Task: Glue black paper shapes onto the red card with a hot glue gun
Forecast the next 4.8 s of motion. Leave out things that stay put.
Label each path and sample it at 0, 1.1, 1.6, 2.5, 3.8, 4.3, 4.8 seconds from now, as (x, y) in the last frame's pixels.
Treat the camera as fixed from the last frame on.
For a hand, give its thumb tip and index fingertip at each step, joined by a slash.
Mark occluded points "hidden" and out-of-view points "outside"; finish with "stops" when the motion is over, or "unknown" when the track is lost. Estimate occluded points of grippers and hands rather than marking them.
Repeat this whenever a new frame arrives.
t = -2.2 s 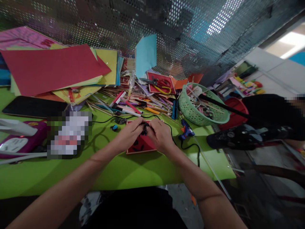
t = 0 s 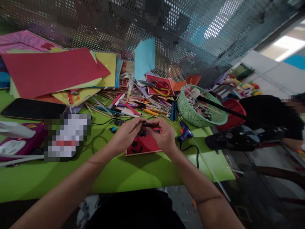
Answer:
small black paper flower: (145, 125) (143, 127) (146, 122) (145, 122) (139, 118) (138, 115) (138, 119)
thin wooden stick: hidden hidden hidden (151, 122) (160, 139) hidden hidden
left hand: (142, 124)/(148, 124) (142, 126)/(146, 127) (146, 124)/(147, 120) (147, 125)/(149, 122) (142, 122)/(143, 119) (138, 119)/(143, 117) (138, 121)/(143, 123)
right hand: (147, 128)/(147, 124) (145, 130)/(144, 125) (147, 126)/(151, 122) (150, 125)/(149, 121) (142, 140)/(141, 142) (140, 116)/(143, 119) (141, 117)/(142, 121)

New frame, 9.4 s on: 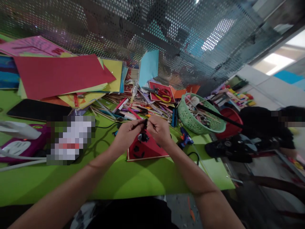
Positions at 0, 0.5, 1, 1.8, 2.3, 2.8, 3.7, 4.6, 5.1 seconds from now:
left hand: (146, 125)/(149, 122) (146, 123)/(146, 122) (144, 124)/(147, 122) (144, 121)/(143, 121) stops
right hand: (149, 123)/(154, 128) (148, 121)/(150, 128) (147, 122)/(150, 128) (145, 121)/(147, 124) (145, 122)/(146, 127) (144, 120)/(145, 124) (143, 123)/(145, 125) stops

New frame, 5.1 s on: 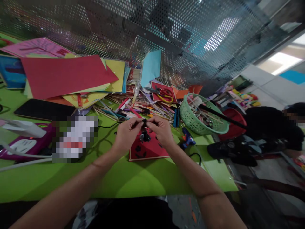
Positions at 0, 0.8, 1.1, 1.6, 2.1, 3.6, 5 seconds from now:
small black paper flower: (144, 121) (145, 123) (142, 119) (145, 123) (141, 122) (144, 121) (139, 115)
left hand: (143, 122)/(145, 122) (144, 124)/(147, 123) (143, 120)/(142, 120) (143, 125)/(146, 125) (142, 124)/(145, 125) (146, 122)/(146, 123) (142, 120)/(140, 116)
right hand: (147, 123)/(147, 125) (150, 125)/(151, 129) (147, 123)/(146, 127) (147, 124)/(147, 126) (147, 123)/(146, 127) (148, 123)/(147, 125) outside/(101, 227)

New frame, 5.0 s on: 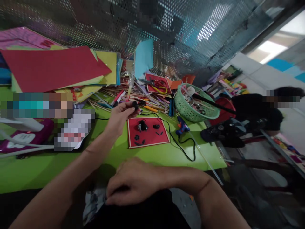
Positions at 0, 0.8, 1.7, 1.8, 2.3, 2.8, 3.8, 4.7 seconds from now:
small black paper flower: (135, 104) (141, 107) (154, 121) (158, 123) (161, 125) (136, 104) (143, 110) (147, 116)
left hand: (138, 108)/(136, 105) (143, 111)/(141, 108) (148, 126)/(160, 120) (150, 128)/(162, 121) (151, 128)/(163, 121) (135, 109)/(138, 103) (145, 114)/(144, 110) (147, 119)/(148, 116)
right hand: (107, 206)/(108, 202) (148, 109)/(148, 109) (117, 125)/(116, 124) (99, 135)/(94, 139) (89, 137)/(83, 140) (137, 125)/(135, 126) (145, 112)/(148, 118) (149, 119)/(149, 123)

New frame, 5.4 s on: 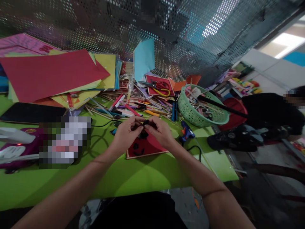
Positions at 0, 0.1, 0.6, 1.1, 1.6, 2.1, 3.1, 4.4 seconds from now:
small black paper flower: (146, 123) (146, 123) (145, 124) (144, 126) (145, 128) (148, 131) stops
left hand: (145, 128)/(146, 121) (145, 127)/(145, 123) (145, 127)/(146, 122) (146, 126)/(142, 119) (146, 129)/(144, 119) (146, 125)/(143, 131) (149, 134)/(143, 137) (150, 130)/(148, 131)
right hand: (145, 126)/(149, 128) (147, 125)/(148, 128) (149, 125)/(150, 124) (146, 130)/(145, 124) (144, 134)/(144, 124) (148, 137)/(149, 127) (147, 136)/(147, 129) (150, 136)/(147, 127)

